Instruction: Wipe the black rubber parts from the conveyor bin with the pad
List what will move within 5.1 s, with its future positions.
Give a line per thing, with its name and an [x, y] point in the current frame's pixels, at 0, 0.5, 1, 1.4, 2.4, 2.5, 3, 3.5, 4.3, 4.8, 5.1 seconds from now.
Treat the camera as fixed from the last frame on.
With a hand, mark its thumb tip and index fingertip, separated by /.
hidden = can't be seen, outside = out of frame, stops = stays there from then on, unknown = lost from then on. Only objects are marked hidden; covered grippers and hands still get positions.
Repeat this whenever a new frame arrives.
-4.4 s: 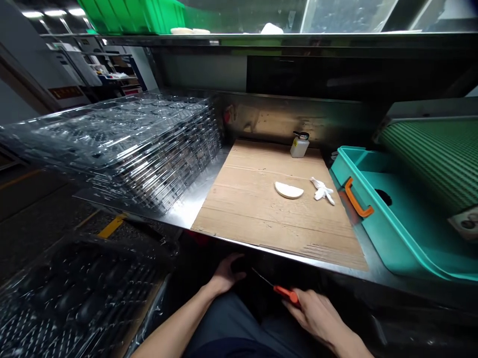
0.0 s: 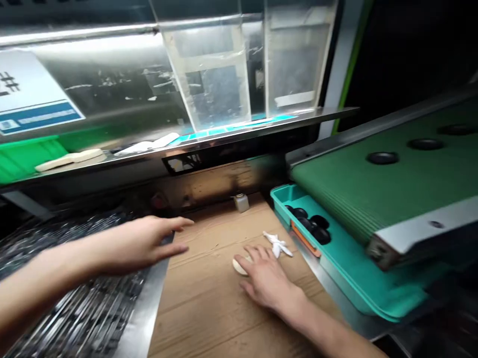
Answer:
white half-round pad: [240, 266] [242, 254] [244, 242] [246, 233] [230, 243] [230, 240] [236, 252] [246, 250] [237, 234] [241, 236] [235, 245]
black oval rubber part: [382, 157] [382, 157] [358, 151] [228, 245] [226, 248] [225, 246] [227, 244] [234, 248] stops
left hand: [182, 253]/[191, 225] [396, 146]/[377, 139] [368, 147]/[351, 148] [223, 238]/[222, 232] [225, 240]/[232, 235] [226, 240]/[233, 235] [222, 240]/[229, 235] [230, 241]/[237, 237] stops
right hand: [246, 283]/[238, 263] [248, 255]/[249, 247] [245, 263]/[243, 254] [245, 238]/[244, 226] [231, 251]/[227, 241] [233, 248]/[229, 238] [235, 251]/[233, 244] [242, 247]/[240, 245] [237, 241]/[238, 240] [241, 240]/[242, 237] [237, 242]/[238, 238]

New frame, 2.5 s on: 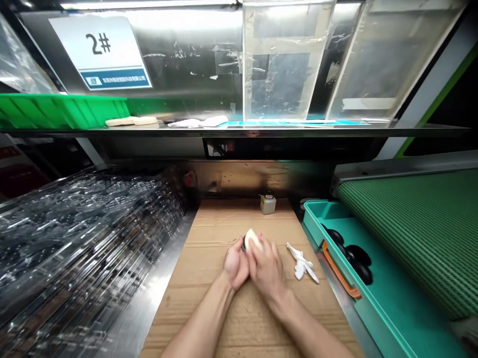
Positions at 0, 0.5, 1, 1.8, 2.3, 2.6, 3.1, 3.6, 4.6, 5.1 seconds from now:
white half-round pad: [252, 240] [256, 254] [266, 256] [260, 236] [263, 239] [255, 246] [257, 264] [256, 250] [268, 242] hidden
black oval rubber part: [244, 244] [247, 243] [254, 250] [253, 250] [255, 248] [254, 247] [252, 247] [251, 253] [224, 247] [221, 252]
left hand: [246, 238]/[255, 235] [243, 236]/[252, 234] [251, 240]/[259, 239] [253, 241]/[260, 237] [250, 240]/[257, 237] [251, 240]/[257, 238] [251, 241]/[259, 239] [249, 241]/[257, 240] [232, 241]/[227, 232] [388, 229]/[395, 234]
right hand: [253, 248]/[250, 237] [255, 253]/[253, 244] [263, 252]/[260, 247] [259, 243]/[260, 242] [264, 243]/[263, 240] [260, 244]/[259, 239] [256, 254]/[256, 252] [262, 245]/[260, 242] [269, 243]/[270, 241] unknown

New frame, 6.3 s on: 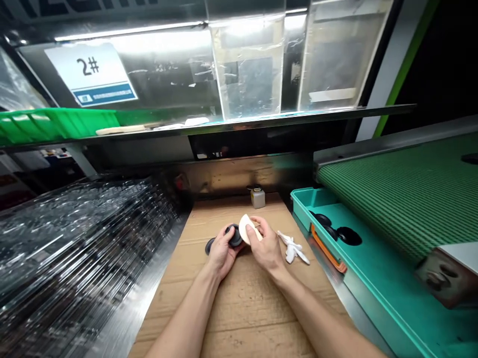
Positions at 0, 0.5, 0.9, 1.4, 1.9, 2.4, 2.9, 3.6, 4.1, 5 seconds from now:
white half-round pad: [247, 229] [231, 230] [228, 241] [243, 230] [232, 253] [245, 247] [235, 238] [240, 233] [247, 228] [245, 243]
black oval rubber part: [234, 236] [238, 240] [237, 239] [236, 237] [238, 236] [241, 244] [238, 244] [240, 242] [240, 242] [231, 238]
left hand: [234, 227]/[236, 224] [233, 229]/[242, 224] [234, 230]/[244, 228] [230, 229]/[238, 229] [234, 231]/[242, 229] [238, 231]/[244, 232] [236, 232]/[241, 232] [234, 232]/[239, 231] [234, 231]/[241, 230] [224, 230]/[238, 233]
right hand: [253, 227]/[251, 219] [241, 237]/[246, 223] [243, 235]/[246, 224] [254, 226]/[254, 218] [240, 246]/[238, 244] [247, 242]/[245, 239] [246, 236]/[243, 229] [245, 238]/[246, 233] [252, 229]/[254, 225] [253, 235]/[257, 235]

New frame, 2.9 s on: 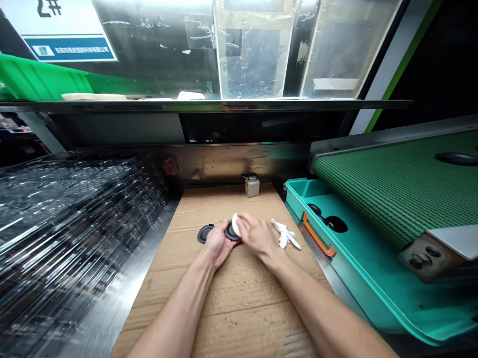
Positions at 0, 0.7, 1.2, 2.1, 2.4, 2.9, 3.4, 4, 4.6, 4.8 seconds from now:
white half-round pad: [236, 224] [241, 219] [247, 214] [245, 229] stops
black oval rubber part: [232, 232] [234, 230] [234, 230] [225, 226] [223, 226] [237, 237] [237, 237] [240, 242] [242, 247] [241, 242]
crumpled white cloth: [285, 235] [285, 235] [285, 235] [285, 235] [276, 233] [257, 229] [238, 226] [242, 229] [247, 232] [248, 234]
left hand: [230, 220]/[236, 220] [228, 220]/[233, 219] [228, 219]/[235, 218] [218, 218]/[233, 221] [216, 218]/[232, 220] [229, 216]/[243, 226] [229, 219]/[242, 229] [236, 220]/[249, 234] stops
right hand: [240, 224]/[238, 217] [240, 226]/[240, 221] [247, 217]/[248, 213] [248, 223]/[251, 224] [259, 220]/[264, 220] [240, 225]/[237, 230] [242, 226]/[242, 231] [245, 231]/[245, 238] [251, 236]/[252, 247] [251, 232]/[249, 241]

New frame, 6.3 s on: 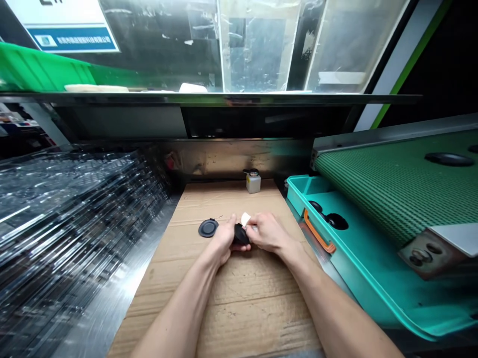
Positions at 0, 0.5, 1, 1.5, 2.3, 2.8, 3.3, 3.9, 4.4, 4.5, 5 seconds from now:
white half-round pad: [246, 219] [244, 224] [234, 212] [249, 213] [246, 218] [247, 217] [249, 220] [235, 225] [237, 225] [238, 224] [241, 221]
black oval rubber part: [240, 235] [225, 219] [227, 221] [232, 217] [218, 214] [211, 216] [219, 275] [208, 279] [212, 280] [213, 279] [203, 257]
left hand: [236, 215]/[247, 226] [218, 207]/[232, 216] [222, 209]/[232, 205] [244, 219]/[227, 195] [220, 207]/[220, 205] [210, 201]/[208, 211] [223, 310]/[230, 288] [189, 305]/[179, 272] [219, 302]/[204, 256] [217, 295]/[204, 256] [211, 233]/[200, 221]
right hand: [251, 223]/[252, 229] [247, 225]/[247, 218] [230, 226]/[227, 218] [248, 222]/[246, 220] stops

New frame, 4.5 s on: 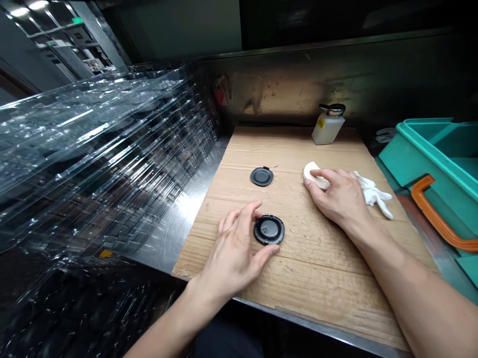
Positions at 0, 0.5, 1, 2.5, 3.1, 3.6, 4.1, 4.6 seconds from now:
white half-round pad: [314, 175] [312, 174] [313, 174] [312, 167] [320, 162] [328, 158] [317, 154] [310, 155]
black oval rubber part: [261, 176] [261, 174] [265, 204] hidden hidden hidden [235, 197] [235, 197]
black oval rubber part: [269, 230] [255, 204] [264, 202] hidden hidden hidden [235, 199] [235, 199]
black oval rubber part: hidden hidden hidden hidden hidden [400, 102] [301, 157] [293, 167]
left hand: [274, 247]/[262, 203] [267, 181]/[253, 166] [250, 182]/[279, 184] unknown

